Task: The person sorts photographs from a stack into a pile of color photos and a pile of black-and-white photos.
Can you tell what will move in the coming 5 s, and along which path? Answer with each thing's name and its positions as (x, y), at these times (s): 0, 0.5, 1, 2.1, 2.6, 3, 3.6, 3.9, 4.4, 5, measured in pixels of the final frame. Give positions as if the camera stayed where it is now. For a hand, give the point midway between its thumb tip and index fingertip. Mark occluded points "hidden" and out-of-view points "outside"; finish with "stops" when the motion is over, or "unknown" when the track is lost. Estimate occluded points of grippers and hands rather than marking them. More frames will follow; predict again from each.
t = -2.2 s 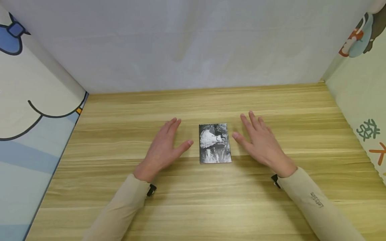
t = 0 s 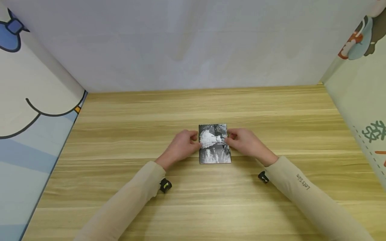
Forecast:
black-and-white photo of a figure in a white dress: (214, 143) (214, 144) (214, 142) (220, 128) (233, 128) (245, 130) (262, 132) (263, 133) (262, 136) (262, 136)
left hand: (196, 143) (198, 138) (197, 136) (202, 126) (215, 125) (225, 126) (241, 128) stops
right hand: (221, 139) (221, 135) (223, 134) (230, 124) (243, 125) (253, 125) (270, 127) (271, 128) (269, 130) (268, 131)

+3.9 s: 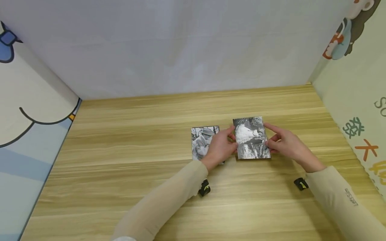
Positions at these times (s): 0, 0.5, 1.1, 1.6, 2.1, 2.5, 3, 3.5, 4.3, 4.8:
left hand: (231, 135) (229, 136) (230, 136) (230, 136) (229, 134) (229, 133) (221, 129) (207, 135) (187, 142) (190, 146)
right hand: (258, 132) (257, 134) (256, 134) (255, 135) (253, 133) (253, 132) (248, 129) (240, 135) (222, 139) (218, 142)

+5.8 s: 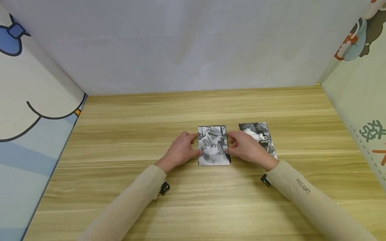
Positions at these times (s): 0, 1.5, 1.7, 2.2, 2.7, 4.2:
black-and-white photo of a person in a hat: (213, 145) (213, 140) (216, 143) (221, 141) (227, 140) (243, 134)
left hand: (197, 142) (196, 137) (200, 141) (205, 140) (212, 139) (226, 131)
right hand: (222, 140) (223, 135) (226, 139) (231, 138) (239, 137) (254, 130)

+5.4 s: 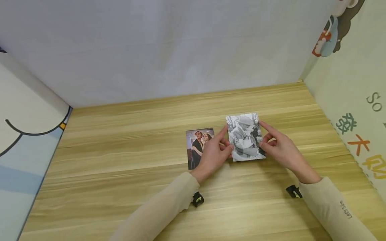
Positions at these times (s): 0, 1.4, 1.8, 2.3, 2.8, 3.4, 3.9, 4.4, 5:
right hand: (253, 132) (254, 133) (252, 134) (251, 134) (250, 135) (250, 136) (250, 136) (251, 135) (244, 133)

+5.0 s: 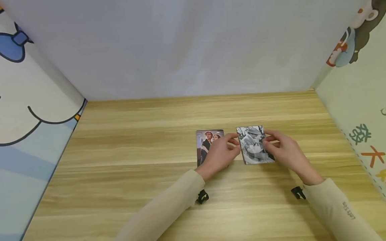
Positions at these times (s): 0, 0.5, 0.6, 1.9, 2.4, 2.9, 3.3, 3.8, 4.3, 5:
color photo of a wedding couple: (212, 149) (212, 149) (212, 149) (212, 149) (212, 149) (210, 145) (210, 145) (209, 145) (209, 142) (210, 140)
left hand: (234, 140) (217, 134) (211, 134) (190, 139) (192, 142) (193, 143) (193, 143) (193, 142) (192, 139) (193, 138)
right hand: (256, 136) (243, 133) (240, 133) (221, 137) (219, 139) (217, 140) (217, 140) (216, 140) (218, 136) (219, 136)

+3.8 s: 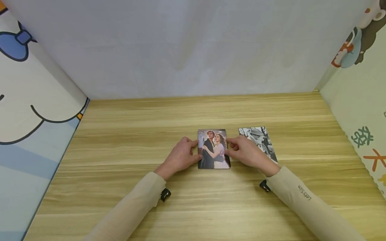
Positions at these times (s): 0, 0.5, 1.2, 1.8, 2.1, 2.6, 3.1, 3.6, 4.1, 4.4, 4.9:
color photo of a wedding couple: (213, 149) (213, 146) (214, 145) (216, 144) (218, 144) (220, 144) (224, 143) (229, 144) (234, 144) (240, 147) (249, 153)
left hand: (197, 147) (196, 144) (197, 143) (199, 143) (200, 143) (202, 142) (207, 142) (211, 142) (216, 142) (221, 146) (230, 153)
right hand: (221, 145) (223, 141) (224, 140) (226, 140) (227, 140) (230, 139) (235, 139) (240, 140) (244, 140) (250, 143) (260, 148)

